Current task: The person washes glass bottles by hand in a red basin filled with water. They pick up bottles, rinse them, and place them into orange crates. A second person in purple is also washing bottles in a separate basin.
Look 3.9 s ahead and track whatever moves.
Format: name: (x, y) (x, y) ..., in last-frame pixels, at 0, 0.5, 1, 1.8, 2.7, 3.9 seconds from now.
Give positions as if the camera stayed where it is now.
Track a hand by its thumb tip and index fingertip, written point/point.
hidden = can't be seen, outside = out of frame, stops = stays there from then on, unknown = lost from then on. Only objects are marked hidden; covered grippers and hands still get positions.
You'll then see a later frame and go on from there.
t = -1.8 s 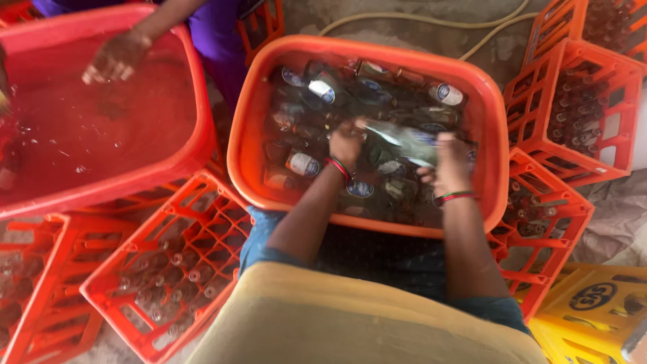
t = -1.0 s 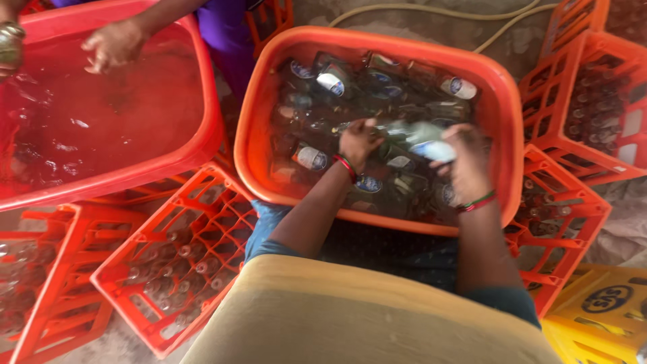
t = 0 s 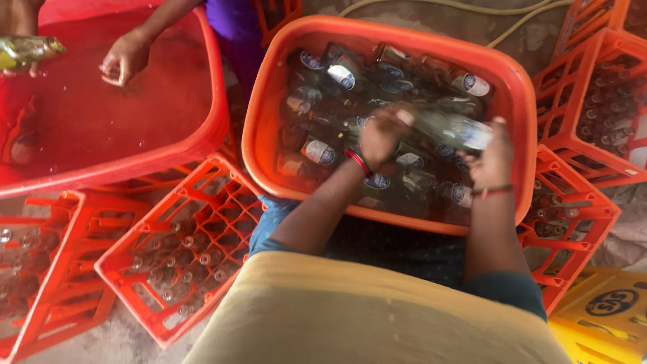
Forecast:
clear glass bottle with blue label: (448, 127) (442, 128) (435, 136) (426, 139) (417, 139) (430, 124)
left hand: (398, 127)/(397, 122) (387, 129)/(386, 123) (383, 125)/(383, 120) (387, 131)/(385, 118) (376, 111)/(375, 109) (369, 115)/(374, 119)
right hand: (494, 125)/(474, 132) (485, 124)/(467, 134) (468, 130)/(445, 138) (479, 130)/(465, 138) (453, 131)/(440, 139) (467, 119)/(477, 117)

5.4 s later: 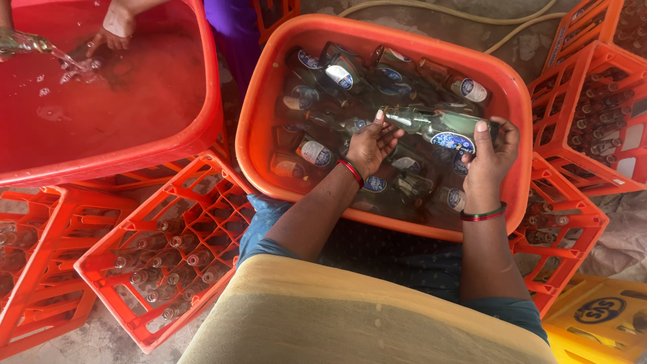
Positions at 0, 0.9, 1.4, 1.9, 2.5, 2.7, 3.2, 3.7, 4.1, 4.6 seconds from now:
clear glass bottle with blue label: (442, 126) (445, 128) (448, 129) (450, 130) (451, 134) (455, 134) (452, 137) (454, 135) (425, 131) (404, 139)
left hand: (380, 113)/(385, 124) (382, 115)/(389, 127) (383, 116)/(392, 127) (384, 117)/(394, 127) (390, 121)/(385, 127) (393, 122)/(387, 129) (393, 124)/(388, 126) (391, 127)/(386, 126) (372, 128)/(368, 116) (362, 138)/(358, 111)
right hand: (481, 121)/(491, 119) (482, 123)/(496, 116) (476, 128)/(496, 118) (478, 128)/(497, 118) (471, 131)/(493, 120) (483, 127)/(499, 118) (482, 125)/(494, 122) (495, 124)/(500, 127) (452, 129)/(463, 125) (430, 141)/(439, 140)

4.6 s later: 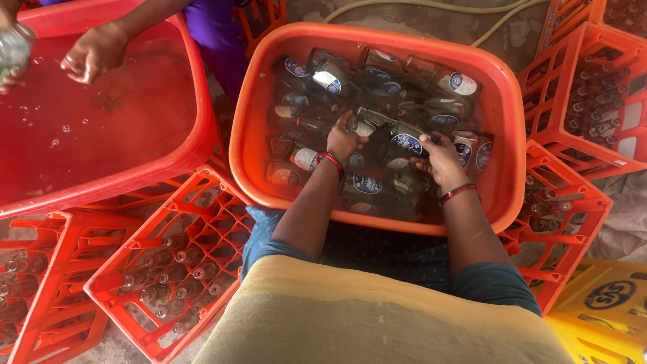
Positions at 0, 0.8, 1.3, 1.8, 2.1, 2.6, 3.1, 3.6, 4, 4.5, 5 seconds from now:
clear glass bottle with blue label: (397, 135) (405, 128) (427, 114) (431, 114) (432, 115) (435, 114) (435, 117) (427, 126) (549, 154) (549, 233) hidden
left hand: (355, 138)/(349, 112) (361, 112)/(352, 106) (363, 116)/(365, 117) (369, 123)/(368, 124) (371, 125)/(372, 126) (373, 126)/(372, 125) (374, 124)/(378, 125) (413, 108)/(412, 92) (503, 140)/(506, 90) (335, 171)/(330, 156) (317, 158)/(314, 145)
right hand: (423, 135)/(432, 133) (437, 131)/(441, 124) (456, 113)/(479, 97) (456, 113)/(486, 97) (450, 113)/(484, 95) (449, 114)/(485, 96) (450, 116)/(487, 99) (448, 127)/(463, 107) (541, 151)/(566, 140) (543, 222)/(563, 222) (523, 234)/(532, 249)

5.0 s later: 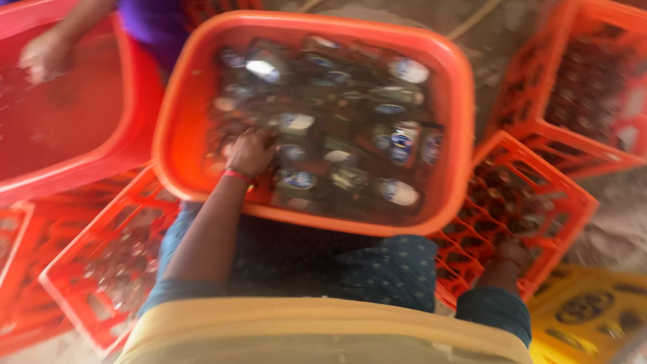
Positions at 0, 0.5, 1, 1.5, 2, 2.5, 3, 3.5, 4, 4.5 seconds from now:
yellow-green glass bottle with blue and white label: hidden hidden hidden hidden hidden (265, 154) (298, 104) (307, 119) (330, 119) (338, 125)
left hand: (276, 147)/(275, 133) (255, 149)/(253, 126) (264, 156)/(265, 145) (290, 140)/(290, 133) (289, 139)/(293, 130) (244, 160)/(253, 125) (271, 144)/(284, 114) (287, 134)/(280, 96) (277, 108)/(276, 105) (278, 112)/(287, 111)
right hand: (513, 236)/(523, 253) (503, 150)/(516, 143) (302, 141)/(298, 137) (308, 148)/(302, 140) (316, 152)/(313, 142) (326, 136)/(324, 128) (300, 144)/(307, 123) (297, 154)/(312, 127) (336, 125)/(358, 110) (357, 120)/(375, 111)

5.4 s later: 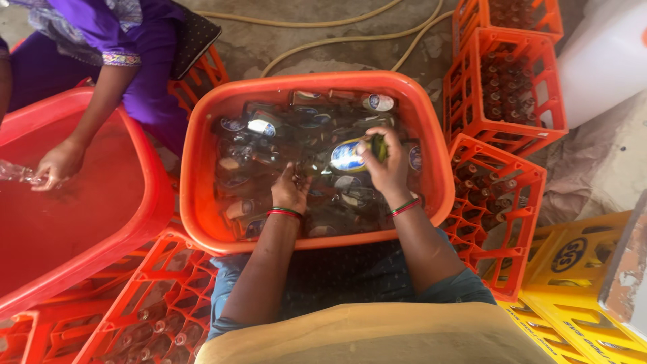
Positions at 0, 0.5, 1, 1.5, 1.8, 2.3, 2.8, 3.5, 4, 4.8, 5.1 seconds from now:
yellow-green glass bottle with blue and white label: (351, 155) (343, 164) (336, 166) (335, 154) (337, 154) (340, 155) (354, 146) (354, 147) (342, 153) (331, 163) (351, 159)
left hand: (289, 163)/(295, 165) (294, 159)/(288, 152) (284, 155)/(275, 155) (289, 161)/(295, 161) (290, 162)/(296, 161) (291, 161)/(296, 160) (294, 152)/(291, 153) (300, 140)/(298, 135) (297, 139)/(291, 130) (281, 144)/(276, 147) (310, 149)/(306, 146)
right hand: (360, 146)/(369, 135) (369, 146)/(360, 155) (358, 152)/(351, 161) (344, 156)/(358, 138) (343, 157)/(357, 141) (347, 155)/(360, 143) (390, 132)/(379, 139) (390, 137)/(367, 148) (376, 138)/(359, 156) (359, 151)/(375, 144) (369, 144)/(363, 150)

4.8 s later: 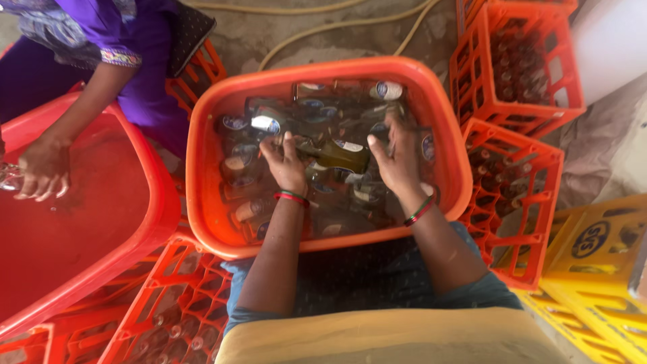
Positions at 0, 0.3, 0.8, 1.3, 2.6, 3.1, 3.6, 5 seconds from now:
yellow-green glass bottle with blue and white label: (339, 154) (358, 149) (348, 155) (382, 149) (366, 153) (369, 145) (362, 153) (360, 152)
left hand: (286, 135)/(281, 139) (316, 140)/(312, 137) (303, 139)/(305, 144) (329, 147)/(330, 147) (310, 137)/(311, 141) (304, 141)/(312, 143) (297, 142)/(303, 138) (309, 137)/(314, 133)
right hand: (368, 141)/(383, 133) (376, 132)/(369, 139) (381, 136)/(380, 138) (404, 124)/(393, 136) (401, 135)/(398, 137) (391, 139)/(385, 142) (391, 140)/(385, 142) (395, 129)/(387, 137)

